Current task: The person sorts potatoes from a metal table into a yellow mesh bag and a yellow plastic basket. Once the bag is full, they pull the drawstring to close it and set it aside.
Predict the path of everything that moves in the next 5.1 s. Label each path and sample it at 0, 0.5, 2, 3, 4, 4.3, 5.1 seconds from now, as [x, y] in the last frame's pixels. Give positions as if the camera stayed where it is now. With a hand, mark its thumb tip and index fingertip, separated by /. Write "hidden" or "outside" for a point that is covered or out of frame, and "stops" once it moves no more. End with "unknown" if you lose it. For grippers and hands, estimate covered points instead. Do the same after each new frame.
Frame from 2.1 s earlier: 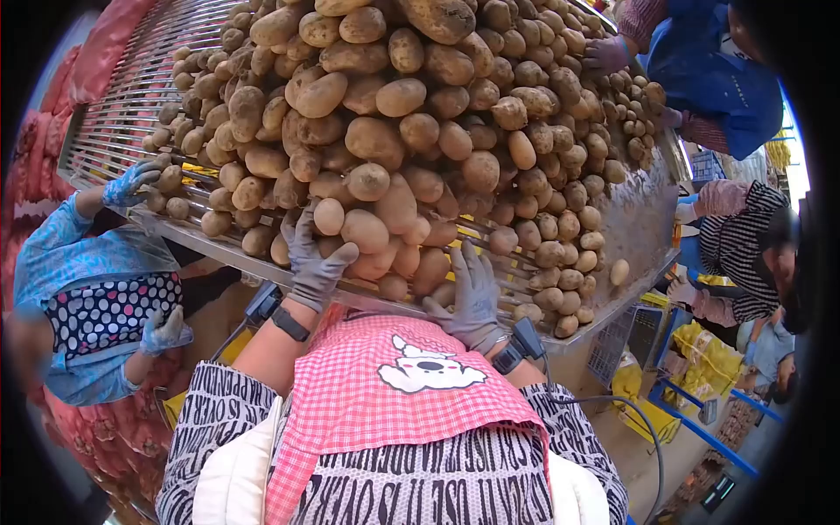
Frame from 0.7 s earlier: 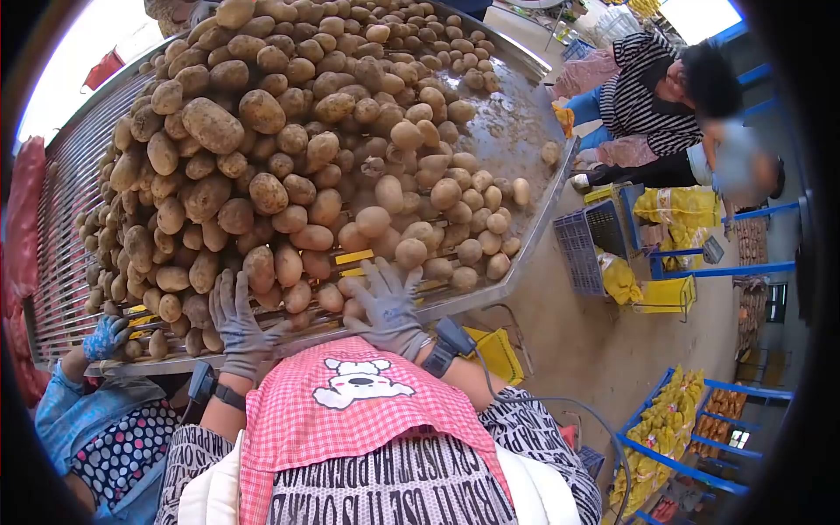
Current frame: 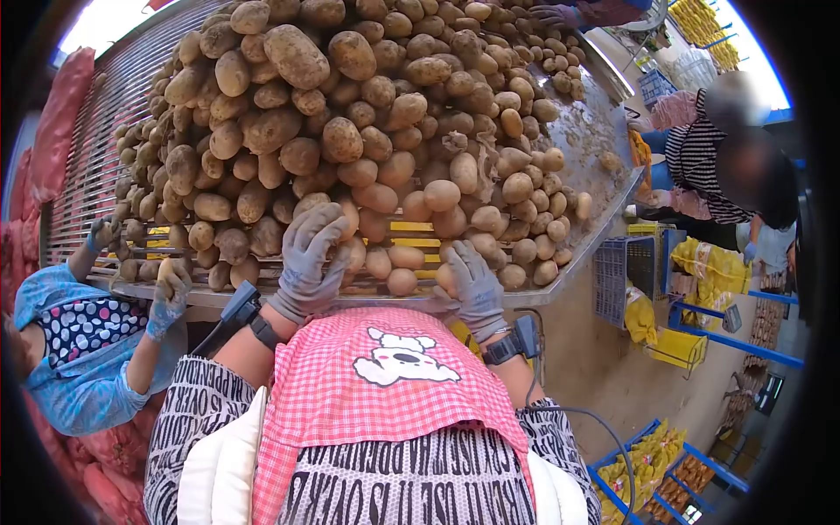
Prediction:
handful of potatoes: hidden hidden [421, 208] [462, 292] hidden hidden hidden
pair of potatoes: hidden hidden [488, 211] [501, 415] hidden hidden hidden
round potato: hidden hidden hidden hidden [460, 234] [438, 219] hidden
small potato: hidden hidden hidden hidden hidden [462, 274] [491, 386]
left hand: [340, 243]/[341, 214] [401, 194]/[427, 164] [418, 230]/[432, 191] [480, 291]/[486, 287] [449, 255]/[463, 210] [439, 240]/[441, 203] [492, 393]/[498, 378]
right hand: [435, 288]/[451, 247] [498, 209]/[532, 185] [481, 222]/[493, 184] [522, 419]/[513, 401] [451, 282]/[463, 256] [451, 284]/[470, 250] [507, 390]/[495, 377]

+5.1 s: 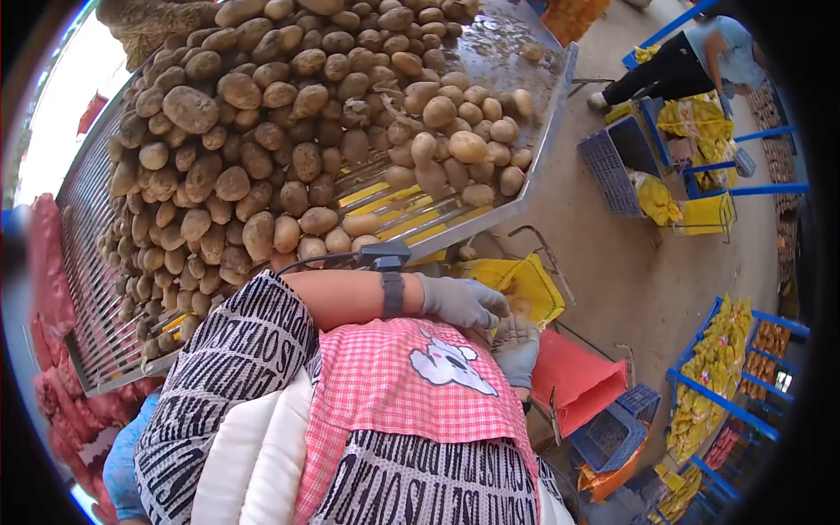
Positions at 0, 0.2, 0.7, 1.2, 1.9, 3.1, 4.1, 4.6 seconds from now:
pair of potatoes: hidden hidden hidden hidden [242, 266] [543, 309] hidden hidden
small potato: hidden hidden hidden [346, 228] [346, 214] [546, 331] [513, 377] [440, 439]
left hand: [497, 324]/[503, 308] [429, 291]/[439, 286] [266, 256]/[245, 227] [304, 266]/[284, 230] [222, 271]/[241, 231] [533, 313]/[542, 308] [472, 279]/[480, 288] [490, 286]/[494, 295]
right hand: [531, 319]/[514, 311] [480, 273]/[478, 262] [297, 274]/[266, 233] [347, 242]/[339, 203] [347, 238]/[334, 201] [563, 331]/[554, 323] [528, 374]/[526, 368] [456, 439]/[452, 438]

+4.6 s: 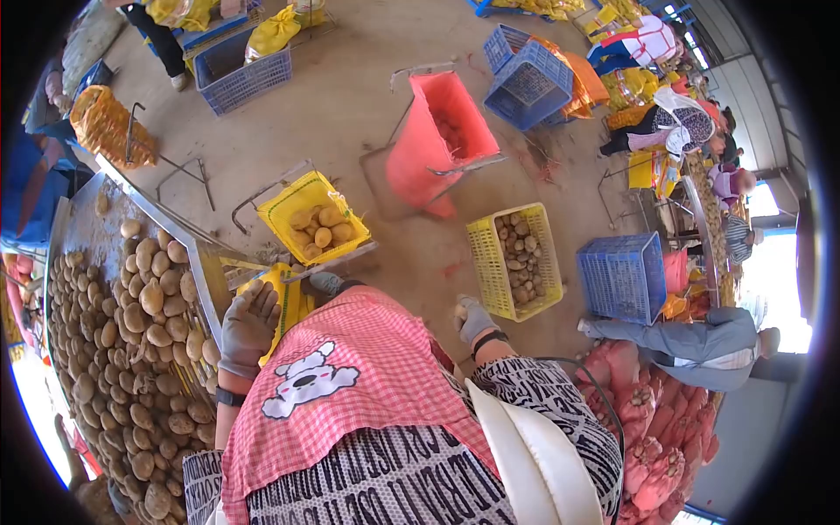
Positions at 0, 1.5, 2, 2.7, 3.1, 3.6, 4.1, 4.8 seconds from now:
blemished potato: hidden hidden hidden hidden [186, 419] [195, 367] [204, 360] [235, 283]
handful of potatoes: hidden hidden hidden hidden hidden [218, 462] [216, 464] [214, 440]
left hand: [241, 295]/[258, 284] [254, 461]/[245, 452] [217, 450]/[199, 450] [266, 509]/[260, 506] [266, 451]/[264, 450] [222, 454]/[212, 466] [222, 457]/[204, 463] [210, 433]/[205, 418]
right hand: [464, 293]/[461, 298] [201, 424]/[175, 424] [197, 394]/[186, 391] [216, 407]/[203, 418] [168, 418]/[181, 422] [172, 357]/[189, 376] [183, 348]/[202, 372] [225, 264]/[224, 287]

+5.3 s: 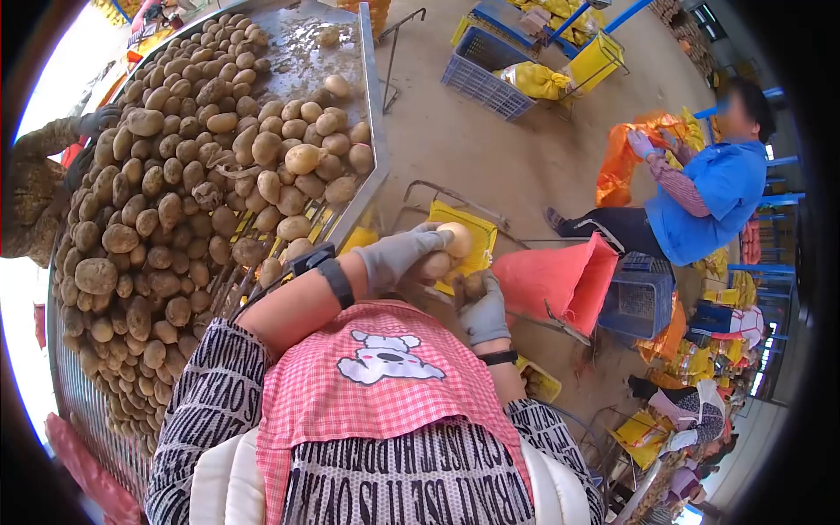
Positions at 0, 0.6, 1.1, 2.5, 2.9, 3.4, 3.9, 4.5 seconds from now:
pair of smooth potatoes: hidden hidden hidden [171, 397] [178, 401] [208, 327] [452, 242] hidden
pair of rough potatoes: hidden hidden hidden [106, 312] [97, 296] [389, 237] [493, 269] [431, 233]
left hand: [443, 227]/[455, 239] [256, 299]/[264, 291] [163, 356]/[142, 361] [153, 404]/[156, 369] [164, 407]/[160, 372] [187, 323]/[212, 273] [449, 227]/[437, 216] [300, 263]/[318, 257]
right hand: [486, 271]/[475, 270] [388, 244]/[375, 250] [183, 326]/[178, 309] [118, 326]/[96, 300] [96, 307]/[99, 289] [430, 226]/[386, 215] [507, 263]/[491, 253] [436, 234]/[420, 230]

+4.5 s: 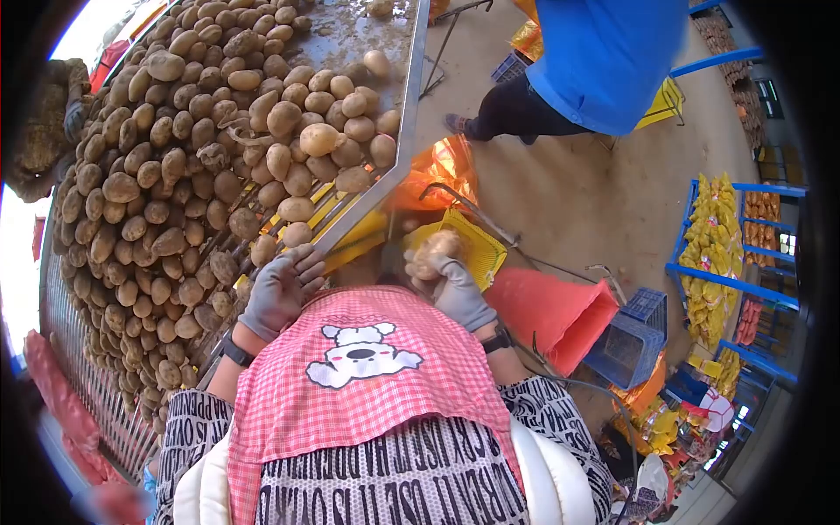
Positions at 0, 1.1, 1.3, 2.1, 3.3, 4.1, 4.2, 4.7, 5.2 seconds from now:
yellow mesh bag: [466, 249] [451, 264] [455, 265] [454, 264] [462, 245] [470, 244] [475, 244] [459, 235] [472, 226]
metal bag stand: [470, 207] [470, 207] [470, 207] [462, 217] [464, 220] [481, 192] stops
left hand: [292, 253]/[312, 248] [380, 309]/[384, 288] [409, 289]/[409, 268] [427, 268]/[407, 277] [448, 185]/[450, 174] [481, 323]/[479, 317] [472, 334]/[468, 328] [420, 344]/[418, 334] [481, 226]/[463, 222]
right hand: [437, 256]/[423, 245] [467, 305]/[474, 300] [472, 294]/[475, 297] [468, 290]/[468, 301] [490, 271]/[485, 277] [499, 282]/[497, 288] [501, 280]/[499, 287] [494, 267]/[498, 269] [510, 264]/[511, 263]

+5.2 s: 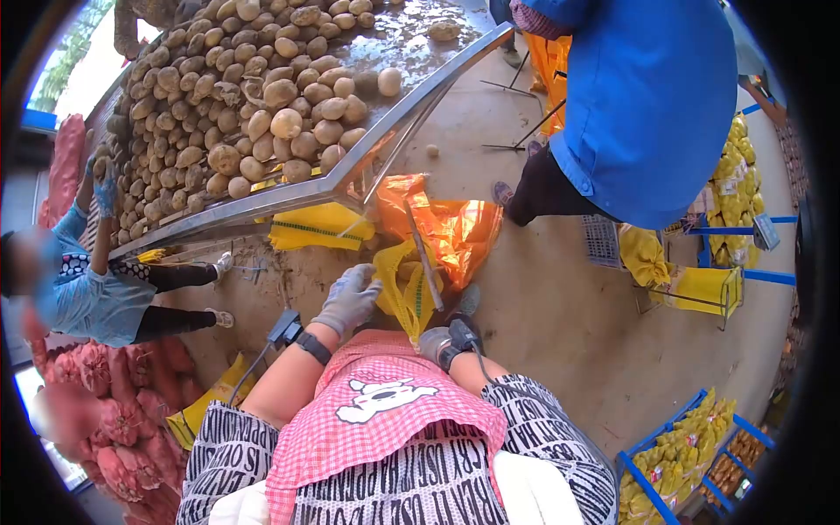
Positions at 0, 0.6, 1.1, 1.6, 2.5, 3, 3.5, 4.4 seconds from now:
yellow mesh bag: [407, 286] [415, 293] [407, 313] [446, 318] [546, 352] [618, 325] [643, 284] [622, 235]
left hand: [378, 284]/[370, 270] [402, 250]/[406, 246] [371, 304]/[375, 315] [384, 366]/[390, 365] [485, 333]/[494, 338] [569, 313]/[572, 312] [620, 280]/[618, 280] [607, 265]/[603, 271]
right hand: [415, 345]/[422, 346] [419, 349]/[426, 352] [424, 352]/[424, 348] [491, 340]/[487, 339] [535, 405]/[534, 405] [601, 376]/[605, 376] [631, 326]/[629, 324] [646, 267]/[642, 264]

